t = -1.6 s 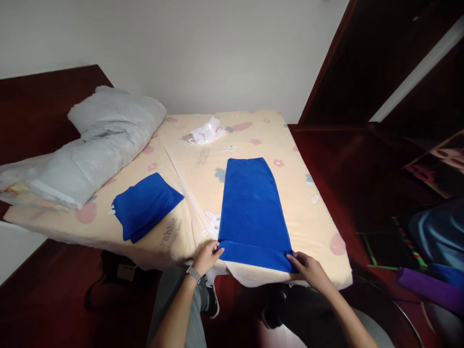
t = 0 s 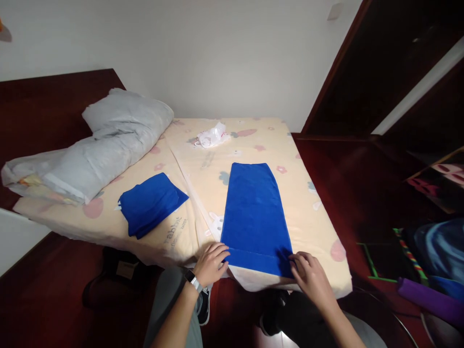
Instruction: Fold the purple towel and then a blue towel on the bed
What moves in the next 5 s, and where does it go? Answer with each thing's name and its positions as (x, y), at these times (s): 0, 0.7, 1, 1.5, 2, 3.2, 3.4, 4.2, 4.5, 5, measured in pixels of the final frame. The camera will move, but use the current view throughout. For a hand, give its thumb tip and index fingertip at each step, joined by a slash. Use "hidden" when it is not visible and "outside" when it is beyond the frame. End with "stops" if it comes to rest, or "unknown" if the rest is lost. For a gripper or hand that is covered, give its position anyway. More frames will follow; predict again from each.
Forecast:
blue towel: (255, 219) (255, 212) stops
left hand: (225, 261)/(232, 254) (223, 240)/(224, 238) (224, 241)/(223, 229) (222, 233)/(221, 225) (224, 233)/(219, 230) (223, 234)/(219, 238) (223, 232)/(220, 236) (224, 229)/(223, 229) (227, 233)/(222, 236) (225, 234)/(224, 225)
right hand: (291, 266)/(287, 259) (292, 251)/(290, 250) (287, 250)/(288, 243) (286, 243)/(285, 237) (288, 243)/(291, 241) (291, 239)/(294, 247) (291, 237)/(294, 244) (283, 237)/(286, 240) (284, 238)/(288, 243) (289, 239)/(295, 242)

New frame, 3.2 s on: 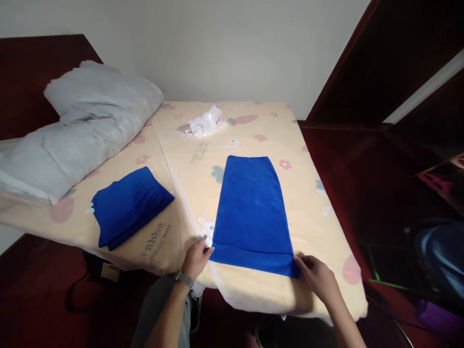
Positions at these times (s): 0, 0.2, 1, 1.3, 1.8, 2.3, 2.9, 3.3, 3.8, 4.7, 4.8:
blue towel: (252, 217) (253, 215) (253, 216) (253, 216) (254, 217) (253, 218) (253, 215) (252, 206) (251, 208) (253, 212) (252, 215)
left hand: (212, 247)/(209, 251) (213, 245)/(210, 249) (215, 241)/(213, 239) (218, 245)/(212, 249) (215, 247)/(215, 235) (218, 247)/(224, 240) (216, 259)/(233, 247) (219, 235)/(219, 230) (215, 235)/(215, 223) (216, 234)/(212, 236) (216, 237)/(212, 241)
right hand: (295, 255)/(298, 263) (296, 254)/(298, 260) (285, 252)/(289, 254) (286, 252)/(291, 256) (292, 256)/(300, 256) (291, 255)/(292, 249) (289, 269)/(282, 254) (294, 243)/(290, 244) (292, 242)/(292, 242) (291, 243)/(294, 248) (290, 245)/(294, 248)

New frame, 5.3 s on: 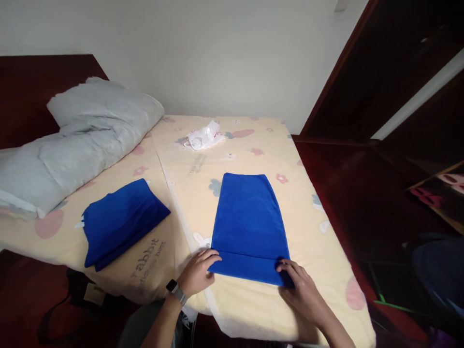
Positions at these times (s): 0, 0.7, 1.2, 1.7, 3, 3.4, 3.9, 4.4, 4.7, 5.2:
blue towel: (249, 230) (249, 217) (249, 217) (249, 216) (250, 220) (250, 219) (250, 219) (250, 231) (250, 231) (249, 235)
left hand: (210, 273)/(225, 261) (216, 241)/(214, 244) (215, 239)/(214, 244) (217, 235)/(214, 240) (212, 245)/(214, 239) (219, 237)/(218, 237) (216, 232)/(215, 237) (211, 242)/(208, 250) (216, 243)/(213, 246) (213, 247)/(211, 241)
right hand: (289, 287)/(278, 271) (286, 251)/(287, 249) (287, 244)/(288, 245) (286, 241)/(290, 246) (290, 255)/(288, 251) (286, 250)/(284, 245) (288, 241)/(289, 240) (289, 252)/(290, 257) (283, 249)/(287, 253) (287, 253)/(292, 254)

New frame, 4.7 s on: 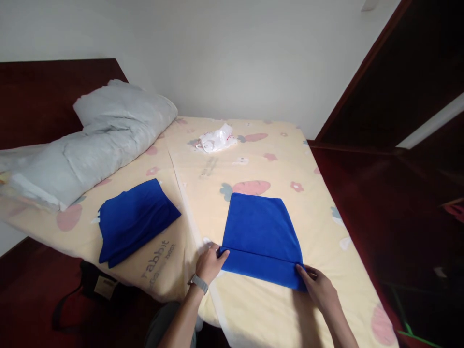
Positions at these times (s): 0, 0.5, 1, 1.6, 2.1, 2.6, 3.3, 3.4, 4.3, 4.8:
blue towel: (261, 241) (261, 245) (261, 243) (261, 232) (261, 234) (262, 242) (263, 248) (263, 246) (263, 237) (263, 251)
left hand: (226, 251)/(222, 253) (223, 255)/(221, 248) (217, 271)/(232, 257) (226, 243)/(224, 248) (224, 241)/(221, 249) unknown
right hand: (297, 264)/(300, 268) (302, 269)/(306, 270) (304, 293)/(299, 274) (301, 265)/(302, 260) (300, 256)/(303, 257) (303, 262)/(307, 261) (304, 285)/(299, 269) (305, 278)/(302, 266) (300, 257)/(306, 269) (305, 268)/(305, 260)

